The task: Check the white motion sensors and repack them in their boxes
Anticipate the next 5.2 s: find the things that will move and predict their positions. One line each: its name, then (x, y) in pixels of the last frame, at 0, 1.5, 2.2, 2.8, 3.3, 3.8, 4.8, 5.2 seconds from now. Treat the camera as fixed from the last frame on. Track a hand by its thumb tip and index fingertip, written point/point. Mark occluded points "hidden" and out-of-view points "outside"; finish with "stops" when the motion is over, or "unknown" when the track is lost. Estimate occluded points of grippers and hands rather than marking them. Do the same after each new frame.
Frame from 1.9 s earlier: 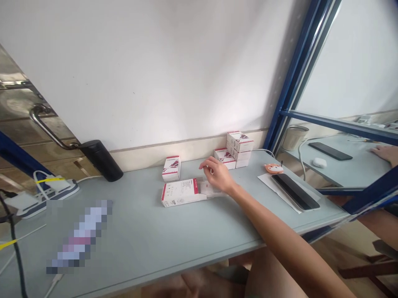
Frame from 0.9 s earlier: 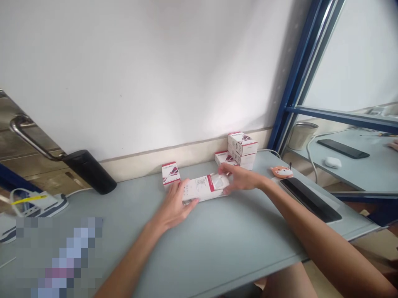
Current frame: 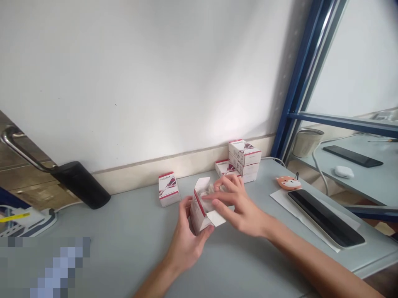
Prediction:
red and white sensor box: (201, 210) (205, 217) (204, 216) (195, 204) (189, 201) (177, 186) (180, 181) (180, 181)
red and white sensor box: (226, 169) (226, 169) (226, 169) (226, 169) (226, 169) (226, 169) (214, 175) (194, 196)
left hand: (211, 222)/(194, 199) (206, 216)/(202, 202) (208, 218)/(193, 200) (191, 203)/(183, 194) (170, 199)/(174, 187) (176, 201)/(174, 186) (189, 198)/(190, 191) (200, 205)/(181, 186)
right hand: (214, 203)/(201, 198) (218, 197)/(214, 193) (220, 195)/(216, 198) (209, 214)/(208, 185) (202, 213)/(188, 209) (187, 194)/(176, 191) (217, 178)/(217, 172) (201, 198)/(199, 185)

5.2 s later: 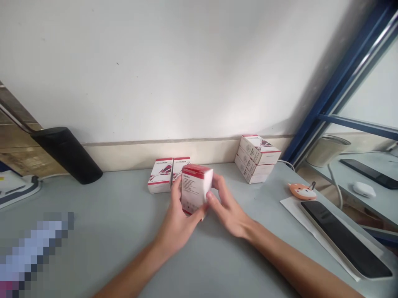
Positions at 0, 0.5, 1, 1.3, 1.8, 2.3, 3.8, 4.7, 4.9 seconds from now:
red and white sensor box: (196, 189) (210, 196) (206, 196) (203, 195) (196, 190) (201, 189) (192, 191) (193, 187) (194, 187)
small packet of screws: hidden hidden hidden hidden (212, 186) (223, 175) (214, 181) (224, 181) (225, 180)
left hand: (203, 200)/(183, 174) (203, 210)/(201, 195) unknown
right hand: (207, 192)/(204, 176) (221, 173)/(218, 179) (226, 180)/(215, 185) (219, 185)/(213, 174) (221, 191)/(209, 185) (225, 178)/(225, 182) (220, 183)/(217, 181) (230, 182)/(226, 179) (230, 183)/(226, 178)

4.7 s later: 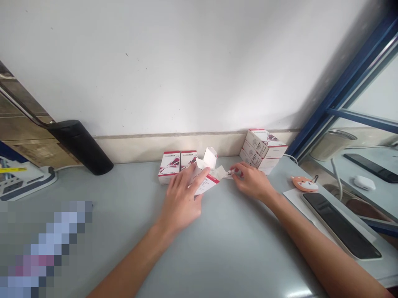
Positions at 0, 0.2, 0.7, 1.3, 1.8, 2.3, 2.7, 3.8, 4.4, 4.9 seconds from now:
red and white sensor box: (205, 179) (205, 178) (207, 180) (213, 186) (212, 183) (210, 187) (208, 184) (182, 153) stops
white motion sensor with antenna: hidden hidden hidden hidden (223, 164) (227, 167) (233, 166) (226, 172) (217, 195) (205, 195)
clear plastic bag: hidden hidden hidden hidden (221, 162) (223, 164) (227, 163) (220, 168) (220, 186) (238, 165)
left hand: (195, 190)/(208, 170) (195, 190)/(208, 170) (198, 190)/(210, 175) (203, 194)/(219, 176) (208, 195)/(213, 165) (201, 196)/(215, 175) (198, 192)/(207, 171) (203, 176)/(204, 166) (207, 188)/(218, 193) (200, 189)/(206, 186)
right hand: (236, 175)/(232, 172) (236, 175)/(232, 171) (230, 178)/(222, 177) (230, 174)/(225, 177) (240, 163)/(238, 167) (227, 175)/(227, 163) (232, 167)/(232, 164) (238, 159)/(235, 164) (239, 165)/(234, 170) (253, 153)/(258, 153)

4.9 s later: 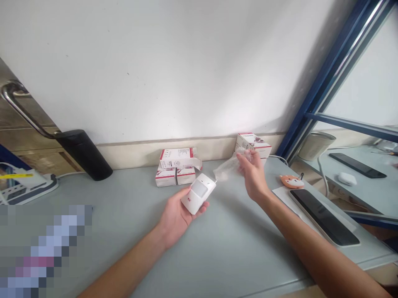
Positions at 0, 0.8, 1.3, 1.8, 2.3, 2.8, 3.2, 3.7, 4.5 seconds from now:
white motion sensor with antenna: (198, 194) (196, 191) (202, 191) (201, 189) (209, 200) (209, 200) (203, 196) (201, 198) (196, 197)
clear plastic bag: (229, 166) (222, 161) stops
left hand: (193, 188)/(199, 186) (191, 186)/(196, 182) (193, 184)/(203, 178) (195, 184)/(209, 184) (200, 193)/(214, 193) (200, 193)/(212, 195) (195, 186)/(206, 193) (193, 190)/(205, 190) (189, 189)/(201, 190)
right hand: (239, 153)/(244, 154) (230, 165)/(231, 158) (215, 169)/(216, 179) (218, 167)/(215, 177) (265, 136)/(256, 147) (292, 126)/(280, 138) (292, 126)/(282, 137) (290, 129)/(282, 143) (258, 142)/(256, 155)

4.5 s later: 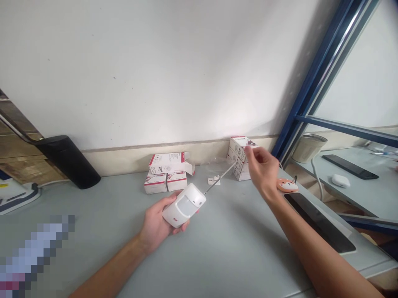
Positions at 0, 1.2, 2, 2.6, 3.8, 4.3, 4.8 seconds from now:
white motion sensor with antenna: (184, 206) (181, 198) (183, 200) (186, 204) (187, 196) stops
clear plastic bag: (215, 166) (217, 163) (209, 175) (203, 175) (189, 178) (189, 184) (188, 188)
left hand: (178, 197)/(190, 198) (174, 192)/(187, 188) (175, 195)/(191, 193) (178, 196)/(189, 186) (185, 197)/(187, 183) (191, 211)/(187, 185) (187, 200)/(181, 186)
right hand: (248, 147)/(247, 159) (220, 158)/(216, 159) (225, 169)/(218, 171) (215, 179)/(210, 178) (194, 199)/(194, 195) (196, 203)/(200, 204) (200, 192)/(200, 194)

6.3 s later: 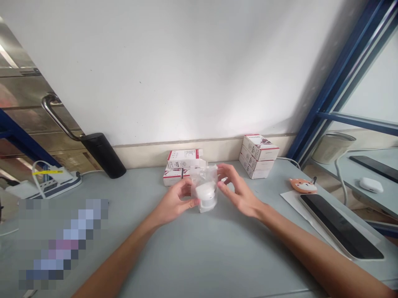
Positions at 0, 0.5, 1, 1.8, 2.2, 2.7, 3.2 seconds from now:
clear plastic bag: (205, 183) (205, 188) (207, 188) stops
left hand: (203, 200)/(201, 187) (210, 212)/(204, 190) (205, 197)/(203, 181) (205, 200)/(200, 182) (206, 201)/(199, 185) (212, 211)/(209, 189) (211, 211)/(207, 190)
right hand: (218, 184)/(215, 171) (216, 187)/(209, 195) (216, 188)/(213, 189) (213, 201)/(211, 197) (212, 199)/(212, 196) (210, 210)/(212, 202) (213, 213)/(207, 202)

